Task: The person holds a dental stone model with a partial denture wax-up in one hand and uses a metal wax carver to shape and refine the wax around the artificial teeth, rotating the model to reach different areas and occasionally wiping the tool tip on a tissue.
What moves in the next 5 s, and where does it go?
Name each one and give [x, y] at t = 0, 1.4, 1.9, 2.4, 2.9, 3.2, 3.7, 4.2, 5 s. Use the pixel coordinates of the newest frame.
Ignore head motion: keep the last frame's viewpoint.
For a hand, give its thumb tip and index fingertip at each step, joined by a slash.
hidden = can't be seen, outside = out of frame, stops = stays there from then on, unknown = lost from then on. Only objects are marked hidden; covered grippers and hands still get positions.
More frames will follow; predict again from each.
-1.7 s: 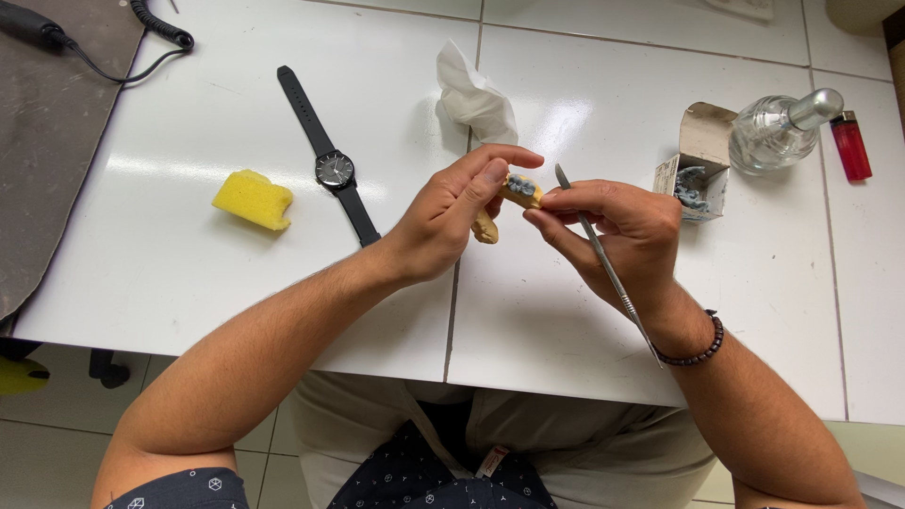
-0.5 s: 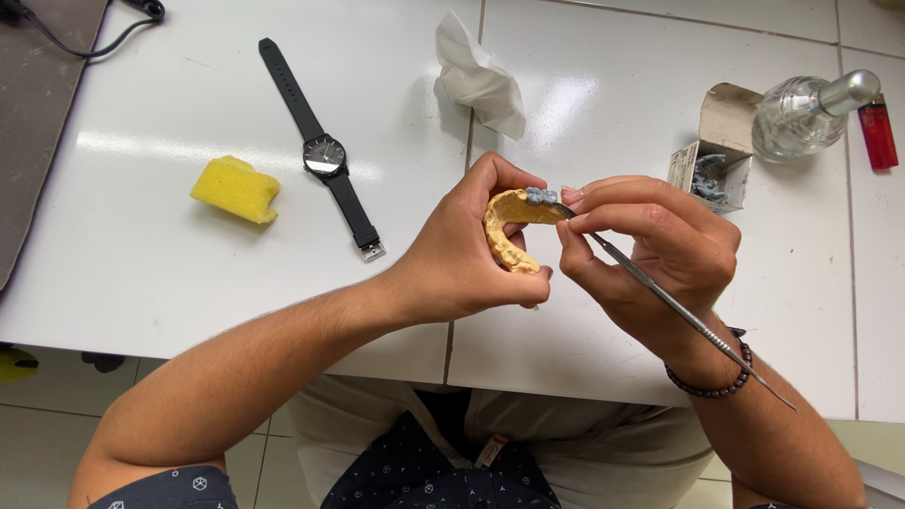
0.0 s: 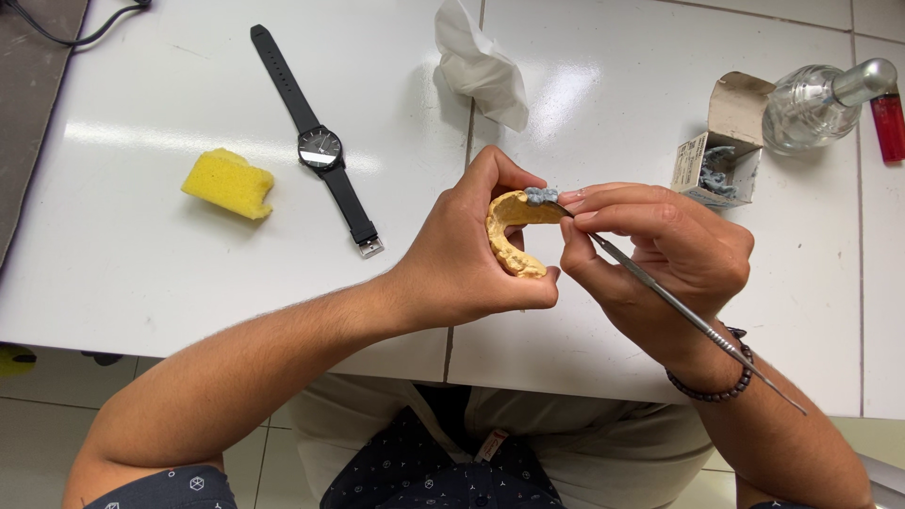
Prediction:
yellow dental model with blue wax teeth: [513, 225] [509, 223] [509, 221] [513, 215] [501, 202] [501, 198] [495, 208] [521, 171] [529, 187]
metal wax carver: [676, 304] [658, 310] [655, 307] [704, 286] [676, 292] [680, 277] [677, 260] [704, 236] [723, 231]
left hand: [551, 282]/[530, 198] [546, 277]/[529, 194] [547, 274]/[526, 193] [522, 275]/[533, 210] [497, 249]/[513, 184] [496, 232]/[517, 193] [528, 198]/[511, 183] [514, 198]/[546, 131] [542, 244]/[576, 141]
right hand: [563, 222]/[585, 216] [555, 223]/[581, 225] [552, 220]/[578, 220] [583, 222]/[608, 223] [553, 228]/[575, 227] [556, 235]/[569, 219] [545, 235]/[563, 238] [572, 200]/[587, 210] [579, 198]/[603, 201]

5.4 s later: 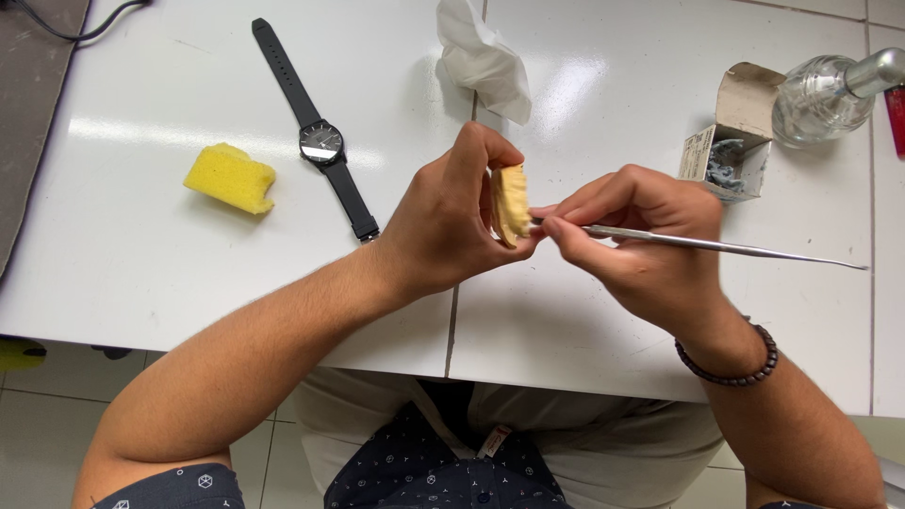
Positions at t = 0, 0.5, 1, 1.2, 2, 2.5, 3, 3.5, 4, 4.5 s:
yellow dental model with blue wax teeth: [511, 205] [508, 208] [505, 209] [503, 213] [499, 222] [497, 212] [500, 215] stops
metal wax carver: [697, 243] [684, 255] [673, 274] [673, 272] [672, 283] [659, 302] [670, 293] [669, 297] [664, 298] [675, 295]
right hand: [558, 220]/[579, 226] [542, 227]/[566, 235] [534, 228]/[561, 236] [534, 229]/[561, 237] [531, 234]/[555, 242] stops

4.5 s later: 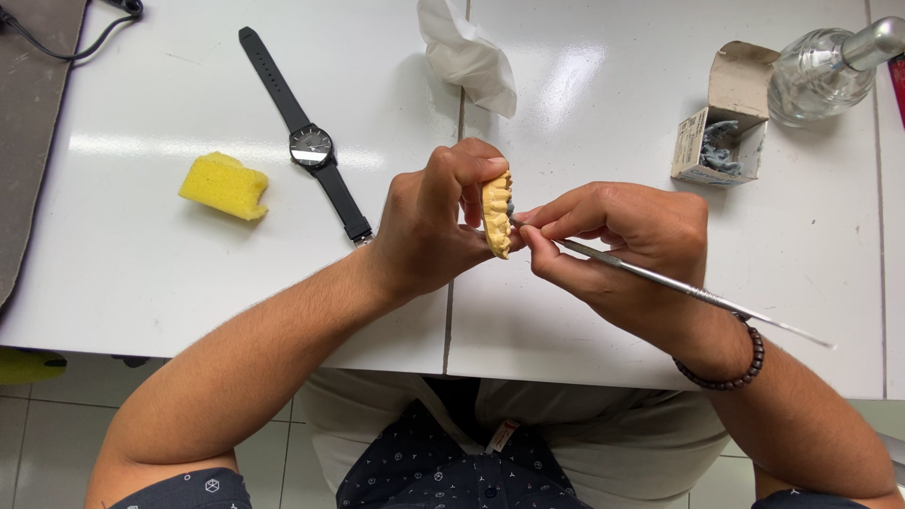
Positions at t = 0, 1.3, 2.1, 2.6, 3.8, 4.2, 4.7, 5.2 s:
yellow dental model with blue wax teeth: [496, 213] [496, 213] [506, 176] [525, 224] [507, 183] [498, 179] [500, 178] [502, 186]
metal wax carver: [670, 283] [672, 285] [762, 203] [789, 203] [765, 194] [696, 191] [695, 237] [665, 268]
left hand: [540, 231]/[494, 162] [541, 234]/[495, 164] [534, 248]/[530, 144] [515, 306]/[571, 223] [548, 229]/[505, 145] [539, 210]/[483, 141] [536, 215]/[492, 139] [534, 214]/[490, 146]
right hand: [522, 230]/[548, 236] [522, 233]/[547, 240] [631, 109]/[641, 96] [709, 114]/[657, 106] [699, 116]/[614, 159] [579, 180]/[574, 167] [556, 201]/[581, 209] [539, 209]/[561, 209]

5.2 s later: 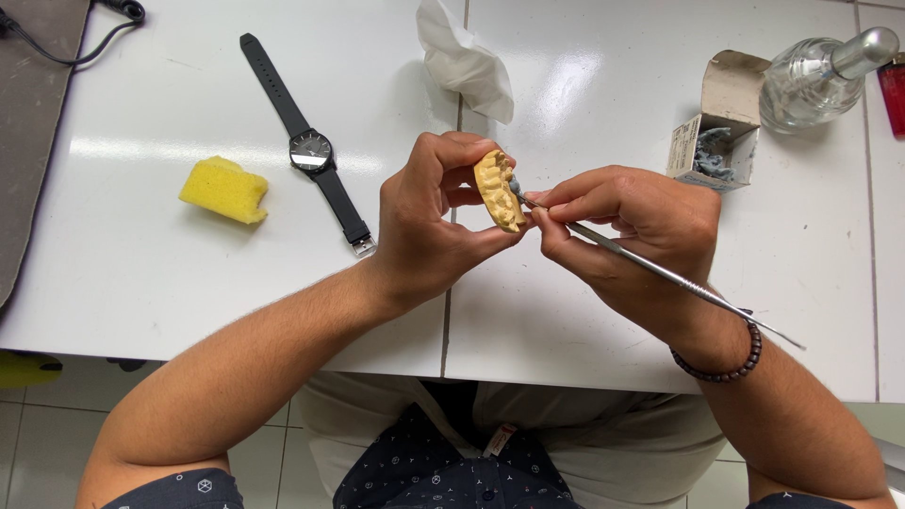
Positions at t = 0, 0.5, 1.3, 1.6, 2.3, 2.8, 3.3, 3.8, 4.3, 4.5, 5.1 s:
yellow dental model with blue wax teeth: [499, 191] [499, 196] [502, 212] [500, 212] [500, 209] [494, 195] [495, 197] [498, 200] [493, 189] [495, 188] [512, 179]
metal wax carver: [660, 271] [672, 271] [671, 276] [667, 279] [666, 291] [662, 296] [654, 292] [656, 292] [664, 296] [650, 293] [760, 211]
left hand: [531, 218]/[487, 152] [530, 220]/[489, 155] [532, 216]/[500, 172] [530, 218]/[496, 168] [529, 218]/[491, 163] [526, 223]/[484, 155] [529, 218]/[485, 154] [528, 221]/[490, 160] [527, 221]/[479, 151] [529, 223]/[482, 150] [512, 233]/[544, 147]
right hand: [536, 213]/[557, 214] [538, 214]/[564, 220] [535, 217]/[562, 222] [540, 216]/[569, 218] [535, 219]/[559, 223] [534, 220]/[557, 222] [531, 213]/[557, 217] [535, 214]/[564, 224] [533, 222]/[557, 227] [536, 213]/[563, 220] [638, 128]/[668, 138]

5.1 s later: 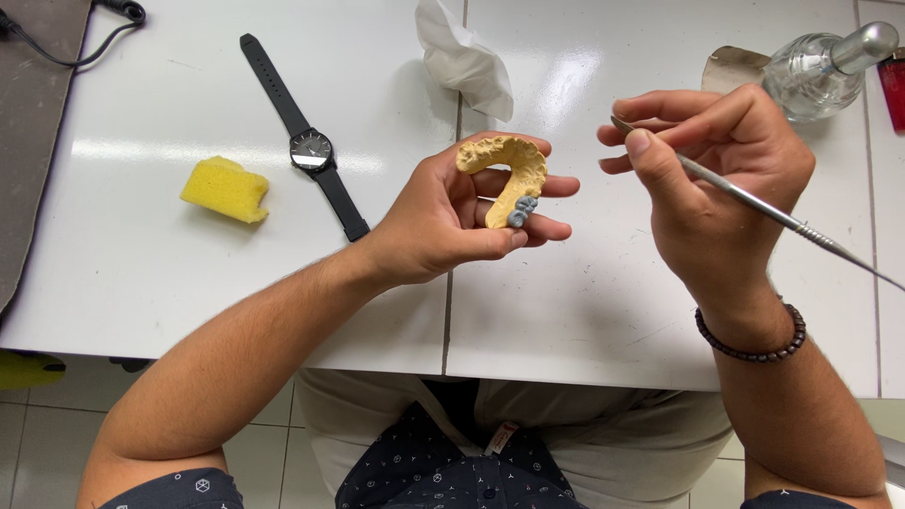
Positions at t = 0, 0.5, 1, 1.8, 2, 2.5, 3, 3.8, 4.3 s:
yellow dental model with blue wax teeth: [512, 177] [523, 200] [504, 203] [498, 208] [553, 153] [513, 210] [510, 193] [510, 177] [510, 179]
metal wax carver: [761, 206] [758, 219] [742, 237] [562, 256] [593, 221] [598, 227] [582, 231] [585, 223] [585, 223]
left hand: [512, 230]/[544, 145] [496, 261]/[564, 175] [491, 135]/[542, 188] [491, 132]/[546, 185] [533, 174]/[554, 146] [510, 162]/[549, 188] [504, 144]/[532, 167] [502, 174]/[531, 153] [504, 176]/[533, 155]
right hand: [637, 125]/[667, 134] [639, 125]/[664, 138] [626, 148]/[653, 161] [509, 245]/[507, 213] [537, 192]/[569, 165] [530, 216]/[567, 164] [533, 198]/[557, 164] [533, 194]/[553, 158] [534, 190]/[555, 160]

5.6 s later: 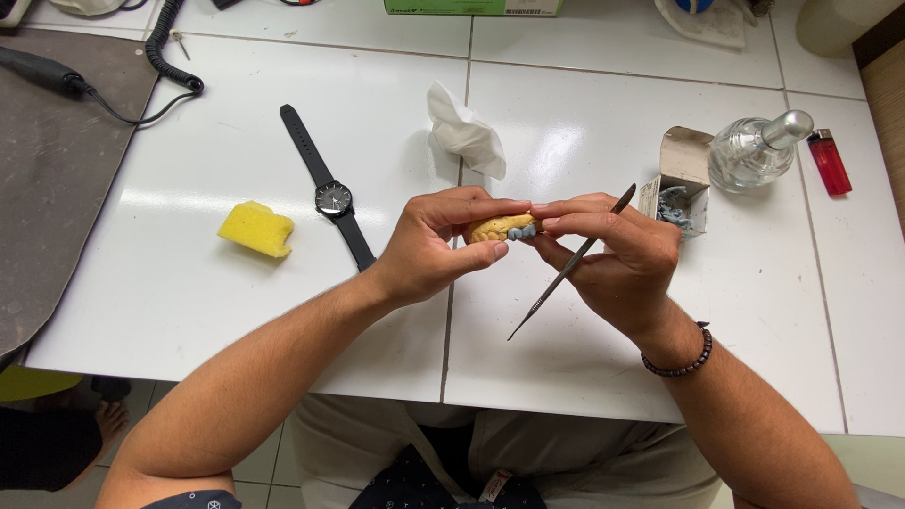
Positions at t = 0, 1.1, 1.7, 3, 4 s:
yellow dental model with blue wax teeth: [502, 229] [489, 226] [473, 283] [485, 302] [484, 305]
metal wax carver: [573, 262] [739, 255] [680, 254] [622, 362] [614, 367]
left hand: [500, 249]/[527, 214] [473, 231]/[507, 220] [445, 283]/[479, 291] [508, 255]/[486, 293] [509, 253]/[490, 295]
right hand: [528, 236]/[549, 220] [618, 205]/[586, 187] [562, 212]/[569, 209] [511, 322]/[522, 315] [507, 326]/[527, 324]

